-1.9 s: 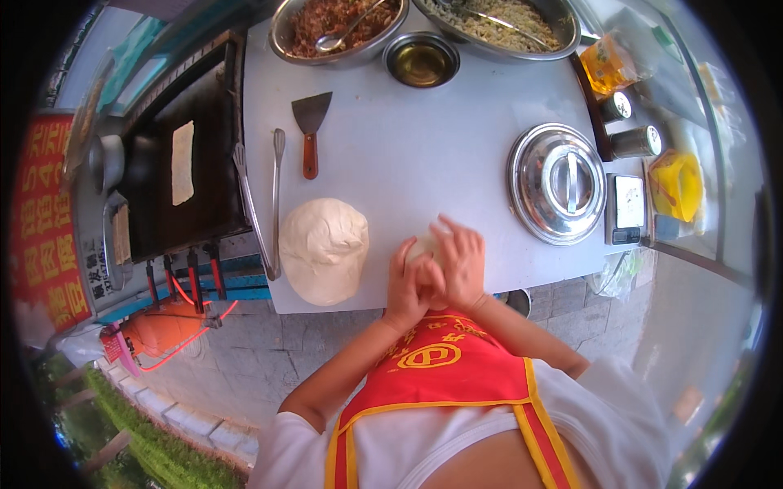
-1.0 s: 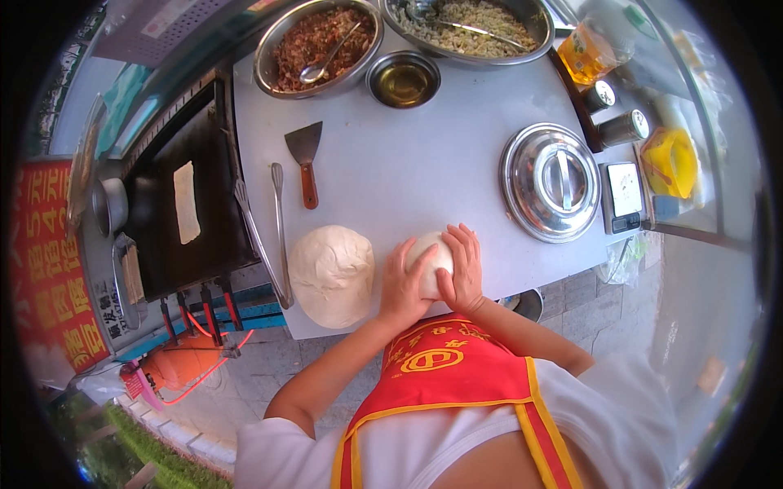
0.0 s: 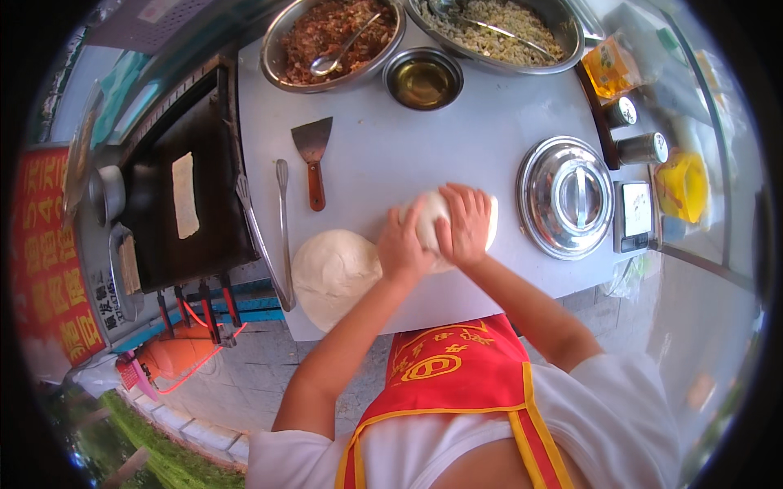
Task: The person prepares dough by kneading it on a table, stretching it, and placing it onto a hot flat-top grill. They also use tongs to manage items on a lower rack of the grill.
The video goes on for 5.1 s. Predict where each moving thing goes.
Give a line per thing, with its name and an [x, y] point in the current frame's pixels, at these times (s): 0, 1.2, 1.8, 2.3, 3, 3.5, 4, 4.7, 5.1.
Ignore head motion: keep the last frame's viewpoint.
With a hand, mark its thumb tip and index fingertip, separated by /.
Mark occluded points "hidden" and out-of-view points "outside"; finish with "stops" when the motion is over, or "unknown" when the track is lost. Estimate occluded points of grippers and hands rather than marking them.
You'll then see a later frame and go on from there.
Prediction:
smooth white dough lump: [448, 227] [421, 196] [409, 191] [485, 254] [485, 254] [485, 254] [485, 254] [482, 235] [511, 243]
large round dough lump: [335, 276] [335, 276] [335, 276] [335, 276] [307, 277] [439, 336] [514, 302] stops
round steel lid: [566, 197] [566, 197] [566, 197] [566, 197] [566, 197] [566, 197] [566, 197] [602, 253] [540, 362]
left hand: [432, 238]/[421, 198] [416, 173]/[406, 137] [420, 166]/[400, 149] [437, 307]/[439, 289] [290, 300]/[303, 287] [464, 340]/[474, 337] [480, 345]/[481, 327] [478, 244]/[492, 207] [494, 262]/[521, 240]
right hand: [435, 217]/[444, 191] [440, 157]/[439, 145] [475, 348]/[470, 340] [505, 352]/[507, 337] [329, 314]/[318, 294] [493, 405]/[506, 400] [522, 343]/[542, 323] [621, 261]/[623, 259] [547, 360]/[547, 366]

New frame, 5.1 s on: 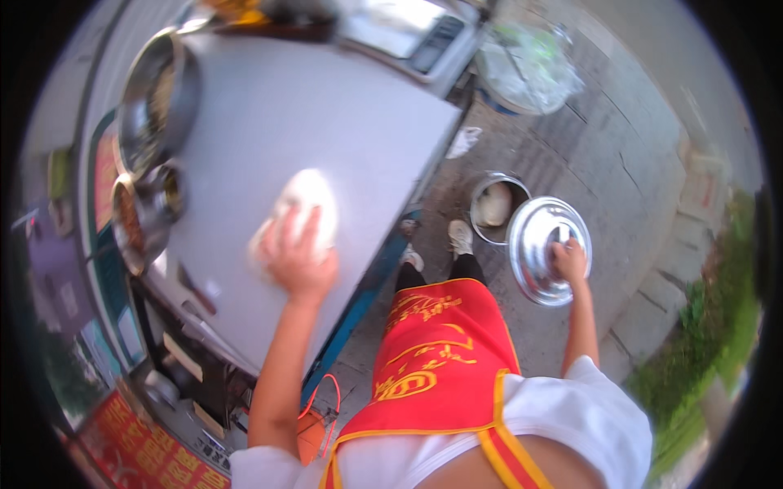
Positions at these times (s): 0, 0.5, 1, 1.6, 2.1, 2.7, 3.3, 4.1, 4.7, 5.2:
smooth white dough lump: [298, 222] [286, 222] [286, 217] [287, 235] [264, 143] [265, 179] [231, 209] stops
round steel lid: [549, 251] [502, 212] [497, 213] hidden hidden hidden hidden [488, 242] stops
rectangular raw flatbread: [182, 356] [182, 356] [182, 356] [182, 356] [182, 356] [182, 356] [182, 356] [178, 331] [155, 342] [155, 342]
left hand: [314, 246]/[306, 208] [298, 255]/[271, 215] [319, 239]/[296, 202] [311, 251]/[279, 228] [243, 158]/[232, 158] [252, 205]/[230, 196] [254, 406]/[243, 402] [179, 324]/[170, 325] [215, 386]/[205, 384] [300, 454]/[292, 454]
right hand: [554, 243]/[562, 247] [498, 218]/[505, 221] [497, 229]/[499, 220] [295, 240]/[271, 207] [230, 149]/[237, 135] [233, 193]/[224, 174] [223, 274]/[207, 264] [260, 304]/[242, 289] [261, 348]/[226, 326] [248, 339]/[221, 312]

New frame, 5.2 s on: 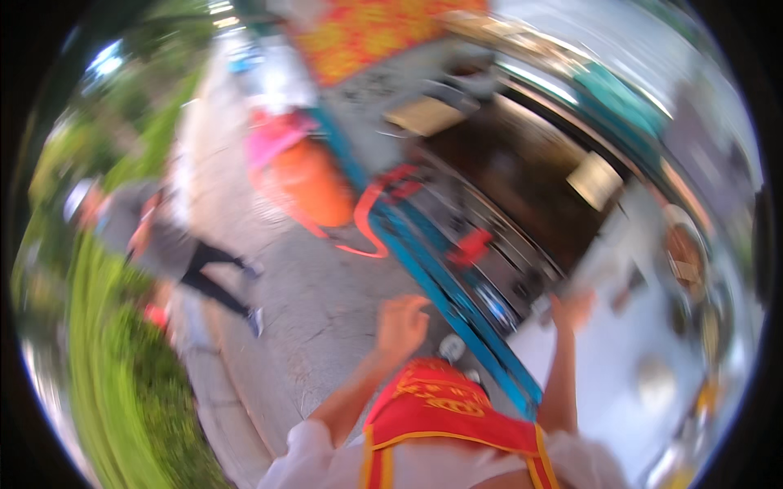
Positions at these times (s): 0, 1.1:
left hand: [423, 317]/[423, 303] [465, 248]/[468, 254]
right hand: [550, 299]/[587, 291] [497, 382]/[502, 374]

